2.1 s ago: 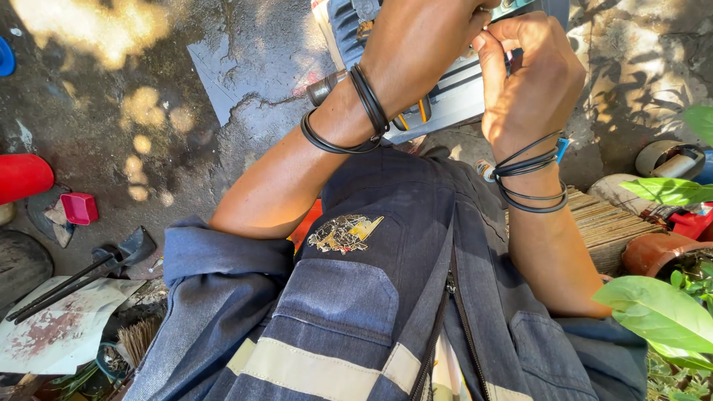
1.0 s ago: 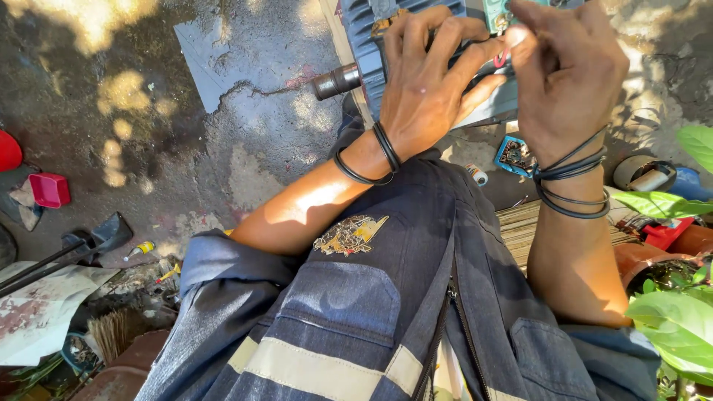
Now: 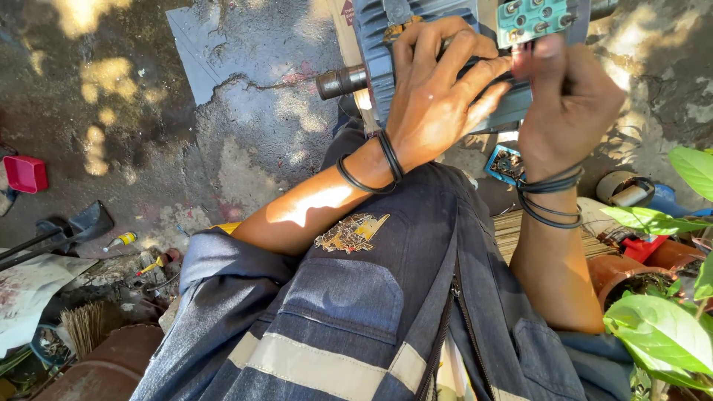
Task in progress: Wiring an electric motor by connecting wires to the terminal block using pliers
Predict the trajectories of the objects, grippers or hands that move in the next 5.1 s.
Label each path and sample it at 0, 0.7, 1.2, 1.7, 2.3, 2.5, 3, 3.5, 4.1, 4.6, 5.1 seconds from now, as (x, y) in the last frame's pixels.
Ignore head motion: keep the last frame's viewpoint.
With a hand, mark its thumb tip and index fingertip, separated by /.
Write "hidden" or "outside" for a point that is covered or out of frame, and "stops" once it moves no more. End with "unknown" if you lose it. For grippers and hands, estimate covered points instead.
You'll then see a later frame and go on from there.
red wire with ring terminal: (516, 53) (525, 61) (533, 72) (522, 60) (528, 71) (529, 72) (531, 70) (524, 72) (521, 68) (526, 70) (528, 71)
left hand: (504, 84)/(506, 58) (528, 73)/(548, 104) (531, 74)/(518, 86) (517, 61)/(520, 75) (522, 64)/(522, 84) (526, 64)/(524, 85) (527, 63)/(525, 86) (516, 63)/(517, 93) (513, 56)/(519, 81) (515, 55)/(520, 83) (520, 56)/(526, 84)
right hand: (548, 41)/(522, 62) (556, 10)/(555, 15) (548, 25)/(544, 14) (545, 3)/outside (536, 11)/(528, 15) (539, 12)/(522, 9) (538, 10)/(527, 13) (550, 14)/(565, 13) (547, 11)/(545, 16) (546, 9)/(555, 26) (558, 9)/(545, 3)

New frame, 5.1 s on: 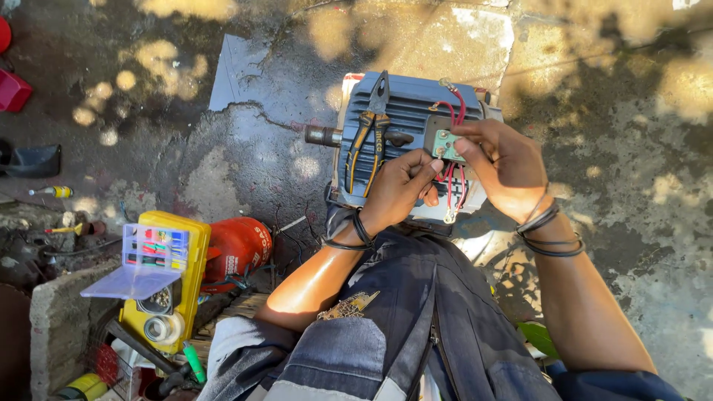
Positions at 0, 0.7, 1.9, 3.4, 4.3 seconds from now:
left hand: (436, 162)/(436, 184) (430, 168)/(427, 181) (427, 175)/(429, 177) (427, 172)/(427, 178) (448, 172)/(436, 176)
right hand: (457, 141)/(452, 134) (446, 156)/(456, 145) (447, 146)/(460, 138) (437, 152)/(445, 136) (472, 135)/(460, 127)

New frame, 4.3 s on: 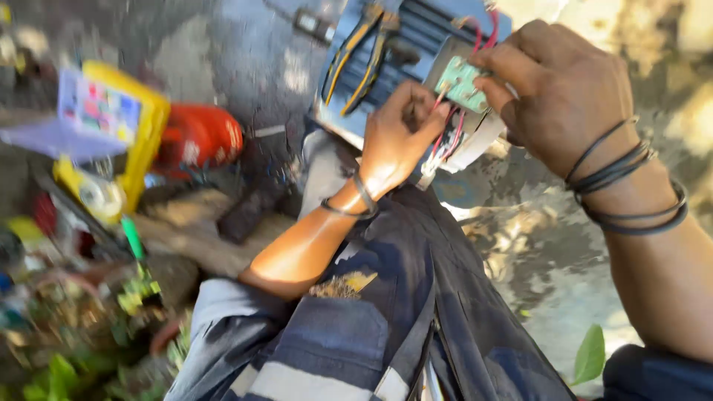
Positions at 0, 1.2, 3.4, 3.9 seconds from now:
black and yellow pliers: (367, 42) hidden outside (473, 37)
red wire with ring terminal: (438, 104) (436, 111) (461, 123) (454, 121)
left hand: (444, 115)/(429, 116) (448, 108)/(441, 105) (451, 116)/(447, 110) (453, 111)/(447, 110)
right hand: (489, 77)/(479, 60) (442, 83)/(453, 61) outside outside

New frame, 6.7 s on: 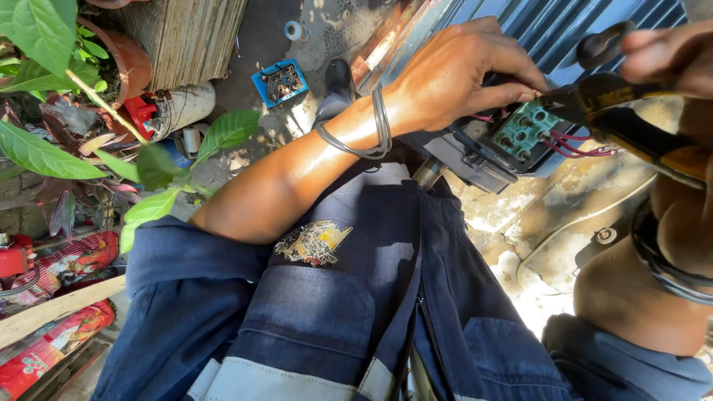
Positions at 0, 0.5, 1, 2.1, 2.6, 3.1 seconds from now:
black and yellow pliers: hidden (632, 109) (616, 115) (598, 117) (620, 117) (633, 117)
red wire with ring terminal: (486, 116) (503, 82) (484, 114) (504, 84) (518, 83) (532, 82)
left hand: (525, 99)/(535, 92) (526, 94)/(535, 87) (521, 95)/(529, 87) (513, 98)/(524, 87) (543, 135)/(585, 78) (533, 102)/(560, 76)

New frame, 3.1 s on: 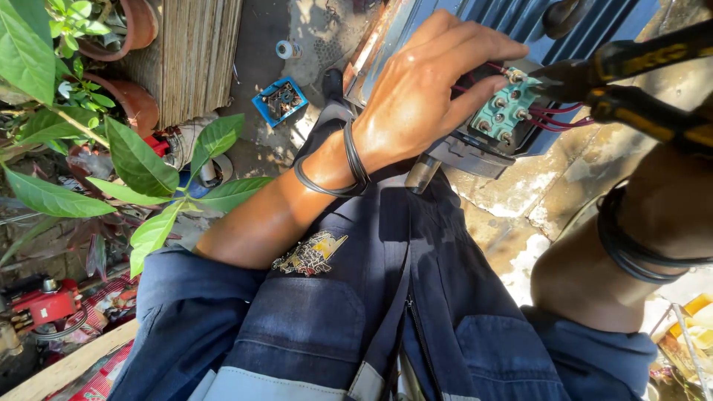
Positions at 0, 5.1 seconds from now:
red wire with ring terminal: (494, 67) (498, 94)
left hand: (500, 87)/(519, 57) (487, 149)/(544, 83)

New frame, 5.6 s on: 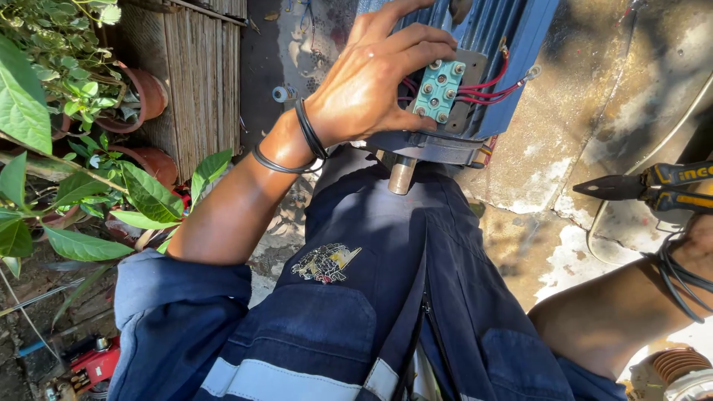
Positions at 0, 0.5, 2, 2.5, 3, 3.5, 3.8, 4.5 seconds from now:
black and yellow pliers: hidden (650, 201) (264, 60) (384, 72) (385, 82) stops
black and yellow screwdriver: hidden hidden (533, 152) (570, 129) (614, 100) (438, 86) (489, 66) (474, 91)
left hand: (427, 126)/(452, 54) (430, 140)/(434, 18) (307, 76)/(268, 24) (403, 121)/(397, 29) (393, 132)/(400, 34) (399, 118)/(400, 42) (394, 117)/(398, 38) (388, 113)/(393, 40)

